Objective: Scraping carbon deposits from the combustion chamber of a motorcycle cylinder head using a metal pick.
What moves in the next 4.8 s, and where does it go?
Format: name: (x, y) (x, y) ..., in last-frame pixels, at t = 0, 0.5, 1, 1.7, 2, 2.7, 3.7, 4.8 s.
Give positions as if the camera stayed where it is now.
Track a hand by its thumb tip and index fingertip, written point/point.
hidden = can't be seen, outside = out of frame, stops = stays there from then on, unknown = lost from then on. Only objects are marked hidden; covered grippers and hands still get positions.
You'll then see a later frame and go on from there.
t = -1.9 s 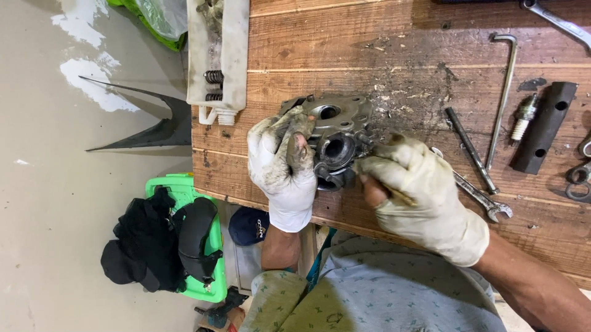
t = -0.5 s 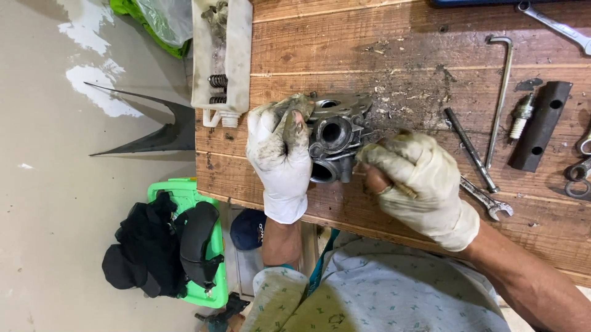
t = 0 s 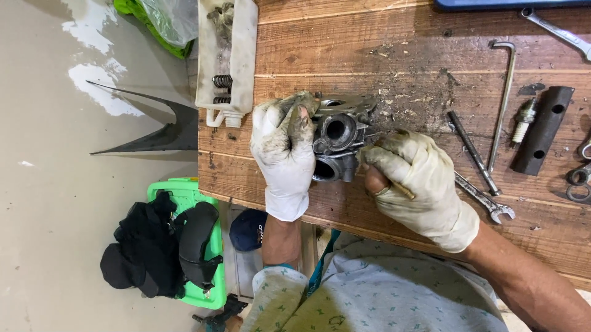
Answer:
thin brass-handled metal pick: (388, 177) (384, 179) (395, 177) (404, 183) (397, 182) (396, 181) (387, 204) (381, 199)
left hand: (300, 111)/(304, 102) (304, 114)/(306, 102) (305, 120)/(309, 109) (306, 125)/(308, 115) (306, 131)/(310, 120) (304, 144)/(308, 129) (313, 164)/(317, 143) (311, 159)/(316, 140)
right hand: (376, 162)/(370, 152) (372, 164)/(365, 154) (378, 163)/(373, 155) (380, 164)/(378, 159) (379, 173)/(380, 164) (380, 170)/(373, 166) (373, 190)/(371, 187) (368, 185)/(365, 189)

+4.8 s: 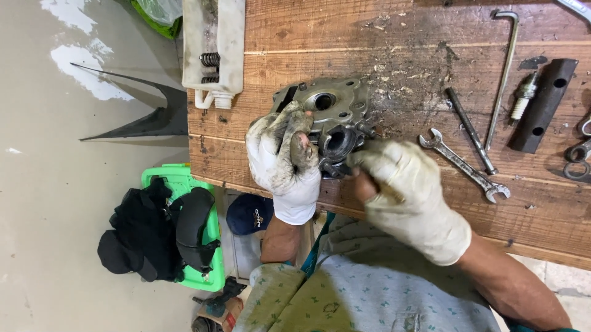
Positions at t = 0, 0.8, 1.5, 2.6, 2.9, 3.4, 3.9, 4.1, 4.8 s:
thin brass-handled metal pick: (377, 179) (394, 162) (387, 165) (423, 161) (431, 163) (416, 204) (420, 213) (440, 201) (378, 163)
left hand: (302, 137)/(308, 117) (300, 127)/(307, 110) (298, 122)/(308, 107) (309, 135)/(293, 94) (340, 177)/(280, 129) (376, 210)/(382, 194) (364, 212)/(359, 200) (321, 194)/(310, 182) (287, 118)/(259, 86)
right hand: (363, 165)/(360, 168) (377, 152)/(374, 154) (368, 154)/(366, 154) (395, 153)/(399, 151) (400, 156)/(404, 152) (384, 197)/(389, 190) (395, 205)/(392, 201) (408, 189)/(405, 184) (360, 152)/(360, 143)

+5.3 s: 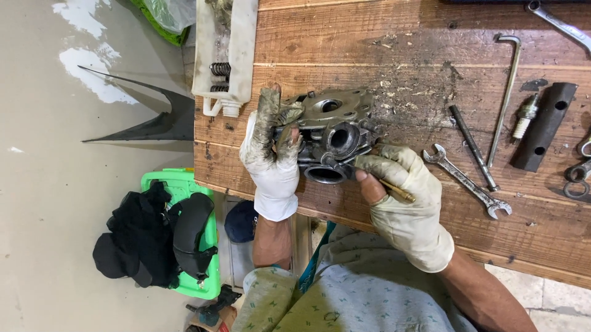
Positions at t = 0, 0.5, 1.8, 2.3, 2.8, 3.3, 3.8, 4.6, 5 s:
thin brass-handled metal pick: (381, 181) (375, 190) (377, 179) (392, 165) (382, 171) (387, 167) (383, 173) (382, 175) (382, 169)
left hand: (295, 128)/(268, 95) (296, 117)/(276, 91) (291, 110)/(282, 98) (289, 114)/(279, 97) (294, 117)/(276, 98) (292, 122)/(275, 103) (290, 128)/(271, 106) (290, 128)/(272, 107) (291, 130)/(272, 111)
right hand: (364, 166)/(361, 159) (360, 178)/(362, 172) (373, 163)/(368, 165) (373, 153)/(374, 156) (369, 159)/(367, 158) (370, 164)/(367, 163) stops

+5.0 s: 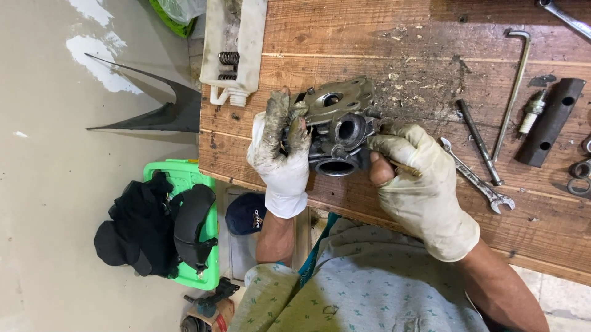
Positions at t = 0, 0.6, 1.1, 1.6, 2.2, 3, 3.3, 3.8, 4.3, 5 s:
thin brass-handled metal pick: (390, 159) (390, 158) (387, 163) (391, 164) (390, 170) (390, 158) (392, 158) (389, 163) (398, 165) (411, 147)
left hand: (301, 117)/(283, 98) (299, 117)/(283, 98) (301, 118)/(284, 99) (299, 124)/(285, 105) (299, 127)/(288, 109) (298, 128)/(284, 109) (297, 130)/(285, 112) (296, 131)/(285, 112) (296, 131)/(285, 111) (299, 130)/(290, 110)
right hand: (375, 156)/(374, 152) (376, 149)/(372, 145) (374, 156)/(369, 150) (375, 157)/(374, 154) (375, 159)/(371, 158) (380, 148)/(374, 147) (382, 149)/(375, 149) (382, 167)/(378, 158) (390, 150)/(380, 147) (393, 136)/(392, 132)

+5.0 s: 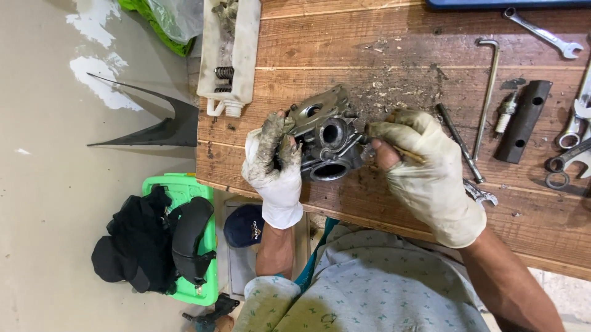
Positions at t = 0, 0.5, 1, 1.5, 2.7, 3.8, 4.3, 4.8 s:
thin brass-handled metal pick: (392, 146) (389, 151) (390, 155) (372, 169) (364, 180) (379, 153) (379, 173) (402, 153)
left hand: (289, 133)/(279, 115) (286, 133)/(278, 114) (287, 134)/(277, 115) (287, 135)/(277, 116) (285, 135)/(269, 118) (287, 139)/(273, 121) (286, 133)/(273, 115) (296, 122)/(288, 101)
right hand: (376, 136)/(374, 132) (373, 136)/(370, 134) (381, 147)/(374, 145) (363, 155)/(357, 152) (347, 163)/(343, 160) (364, 146)/(361, 144) (372, 147)/(363, 143) (385, 144)/(381, 138)

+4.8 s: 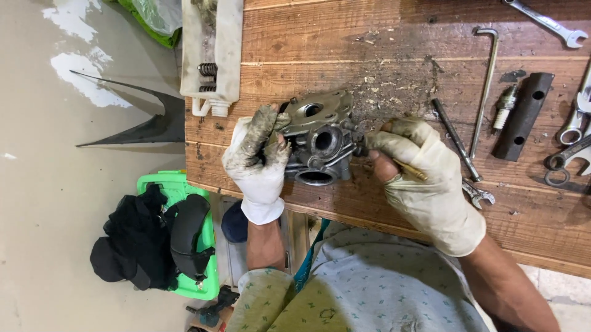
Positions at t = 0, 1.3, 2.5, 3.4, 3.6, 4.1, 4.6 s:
grey metal cylinder head: (314, 137) (314, 138) (313, 137) (317, 135) (317, 135) (315, 134) (311, 125)
thin brass-handled metal pick: (394, 160) (383, 167) (370, 176) (415, 154) (408, 151) (397, 149) (391, 156)
left hand: (281, 131)/(272, 108) (280, 129)/(274, 109) (281, 127)/(275, 106) (292, 161)/(270, 113) (318, 182)/(288, 123) (329, 176)/(307, 117) (311, 147)/(304, 92)
right hand: (377, 150)/(372, 143) (374, 153)/(365, 143) (354, 164)/(350, 157) (393, 139)/(395, 136) (388, 139)/(391, 136) (380, 140)/(381, 136) (373, 149)/(373, 145)

